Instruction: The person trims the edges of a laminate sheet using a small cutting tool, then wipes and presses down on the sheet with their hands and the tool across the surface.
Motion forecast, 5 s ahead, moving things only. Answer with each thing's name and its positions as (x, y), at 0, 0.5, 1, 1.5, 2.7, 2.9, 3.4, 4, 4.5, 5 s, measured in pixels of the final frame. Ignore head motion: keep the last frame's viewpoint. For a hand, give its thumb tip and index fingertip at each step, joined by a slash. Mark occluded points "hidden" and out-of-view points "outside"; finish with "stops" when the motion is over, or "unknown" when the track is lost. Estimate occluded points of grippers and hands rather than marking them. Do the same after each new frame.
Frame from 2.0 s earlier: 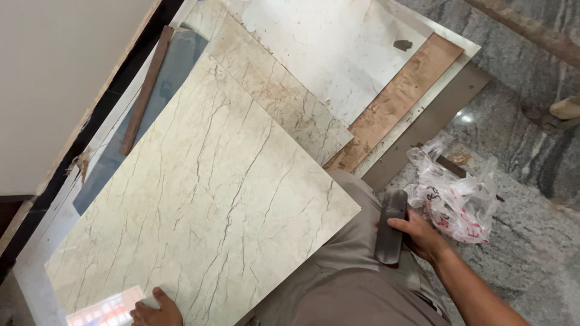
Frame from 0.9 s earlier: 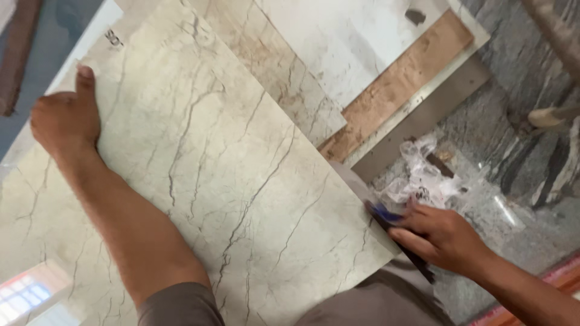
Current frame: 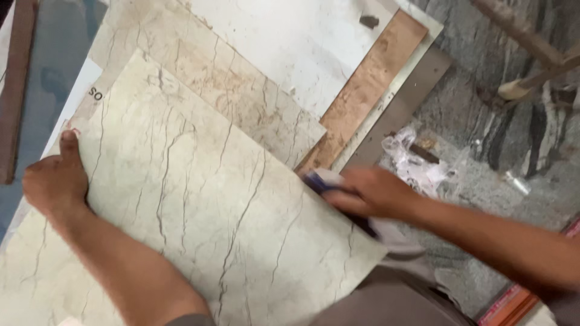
cream marble-patterned laminate panel: (163, 249) (179, 252) (166, 250) (154, 239) (167, 257) (176, 256) (156, 279) (141, 292) (137, 298) (137, 290)
small blue and dark metal hand plane: (343, 201) (305, 176) (371, 231) (412, 251) (417, 266) (341, 199) (384, 232) (320, 186) (199, 109) (377, 228)
left hand: (68, 133)/(67, 162) (82, 141)/(77, 174) (74, 134)/(73, 164) (83, 146)/(85, 174) (73, 143)/(76, 169) (81, 142)/(79, 175) (69, 136)/(73, 172) (60, 142)/(67, 181) stops
right hand: (332, 201)/(344, 196) (304, 182)/(318, 177) (369, 239)/(367, 225) (404, 258)/(401, 245) (403, 270)/(398, 252) (336, 205)/(349, 199) (380, 236)/(379, 220) (313, 184)/(339, 186) (183, 100)/(218, 112) (371, 226)/(373, 212)

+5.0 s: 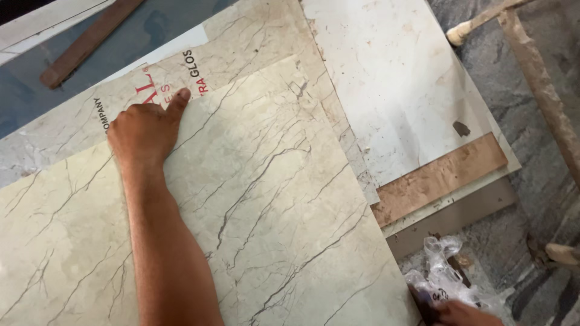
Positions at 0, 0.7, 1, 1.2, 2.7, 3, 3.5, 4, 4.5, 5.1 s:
cream marble-patterned laminate panel: (186, 267) (239, 268) (281, 280) (288, 289) (294, 295) (295, 299) (341, 315) (329, 306) (310, 291) (312, 299)
small blue and dark metal hand plane: (428, 311) (452, 234) (456, 304) (445, 310) outside (391, 241) (415, 263) (445, 323) outside outside
left hand: (187, 94)/(165, 130) (318, 170)/(308, 128) (421, 289)/(411, 250) outside/(423, 289) outside/(403, 325) outside/(393, 321) outside outside/(407, 321) outside/(400, 322) outside/(406, 323)
right hand: (426, 308)/(426, 292) (459, 219)/(448, 235) (466, 293)/(452, 298) (456, 304)/(442, 298) outside (395, 248)/(384, 237) (419, 265)/(407, 254) outside/(434, 312) outside outside

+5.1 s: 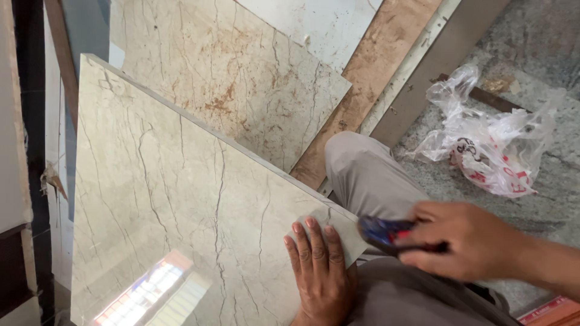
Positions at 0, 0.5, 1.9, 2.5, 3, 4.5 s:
cream marble-patterned laminate panel: (186, 249) (195, 258) (194, 248) (188, 231) (177, 220) (168, 251)
small blue and dark metal hand plane: (408, 245) (315, 192) (374, 178) (378, 214) (341, 185) (211, 105)
left hand: (339, 245)/(327, 223) (344, 252)/(324, 226) (379, 233)/(374, 224) (264, 187)/(227, 166) (232, 164)/(181, 159) (102, 107)/(118, 130)
right hand: (403, 259)/(394, 243) (315, 203)/(320, 193) (374, 179)/(370, 172) (382, 217)/(371, 206) (339, 192)/(342, 183) (198, 107)/(231, 100)

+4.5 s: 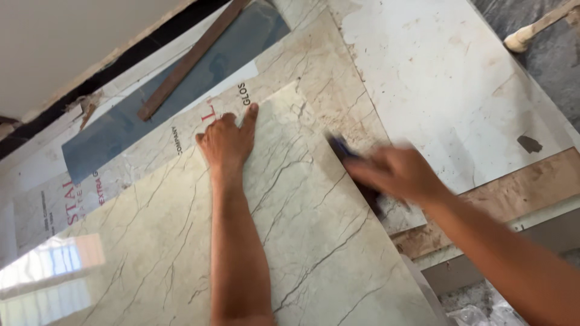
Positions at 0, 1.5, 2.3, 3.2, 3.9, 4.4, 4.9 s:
cream marble-patterned laminate panel: (204, 263) (233, 261) (221, 272) (232, 272) (225, 262) (229, 263) (214, 260)
small blue and dark metal hand plane: (357, 174) (394, 228) (363, 173) (358, 157) (431, 266) (436, 269) (315, 99)
left hand: (255, 108)/(237, 125) (247, 99)/(226, 121) (250, 105)/(236, 132) (259, 106)/(245, 129) (247, 97)/(230, 119) (248, 97)/(233, 117) (250, 101)/(235, 124)
right hand: (352, 170)/(371, 180) (385, 227)/(394, 213) (354, 167)/(376, 181) (351, 150)/(369, 164) (426, 268)/(444, 260) (430, 262)/(432, 244) (306, 88)/(321, 100)

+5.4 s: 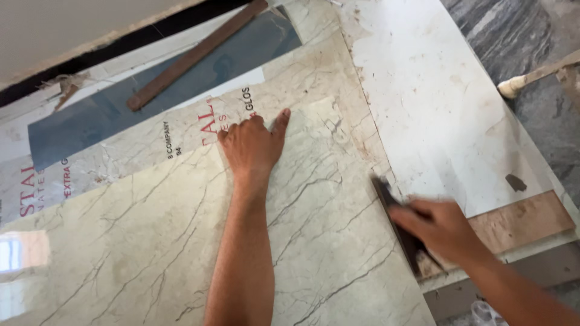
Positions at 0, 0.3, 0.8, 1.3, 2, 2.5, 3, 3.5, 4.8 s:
cream marble-patterned laminate panel: (213, 272) (211, 264) (202, 251) (206, 256) (237, 274) (208, 305) (208, 305) (170, 292) (171, 284)
small blue and dark metal hand plane: (399, 222) (352, 120) (433, 270) (429, 294) (462, 323) outside (474, 283) (336, 138) (328, 116)
left hand: (289, 115)/(262, 135) (290, 116)/(264, 132) (291, 125)/(273, 109) (336, 150)/(316, 114) outside/(416, 323) outside (507, 313)/(437, 263) (224, 127)/(209, 155) (228, 126)/(212, 155)
right hand: (391, 212)/(396, 224) (347, 99)/(348, 115) (440, 256)/(430, 265) (439, 282)/(429, 285) (477, 318)/(464, 312) outside outside/(460, 291) (334, 133)/(333, 143) (320, 103)/(321, 103)

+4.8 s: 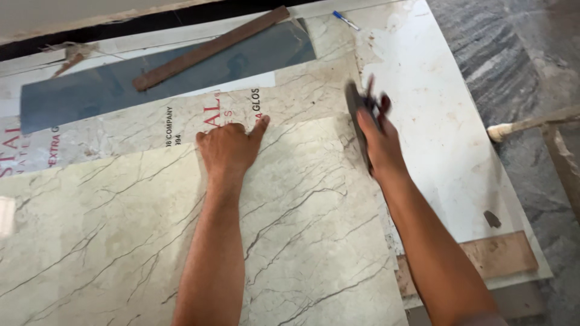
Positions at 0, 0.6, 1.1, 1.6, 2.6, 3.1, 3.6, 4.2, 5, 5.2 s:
cream marble-patterned laminate panel: (190, 267) (208, 272) (241, 282) (269, 272) outside outside outside outside (219, 259) (220, 262)
small blue and dark metal hand plane: (364, 125) (389, 187) outside outside outside outside outside outside outside outside
left hand: (267, 119)/(244, 145) (270, 117)/(242, 142) (267, 114)/(241, 144) (274, 117)/(245, 142) outside/(406, 295) outside outside outside (284, 115)/(250, 142) (281, 114)/(250, 144)
right hand: (362, 112)/(357, 111) (388, 178)/(383, 162) outside/(444, 300) outside outside outside outside outside outside outside

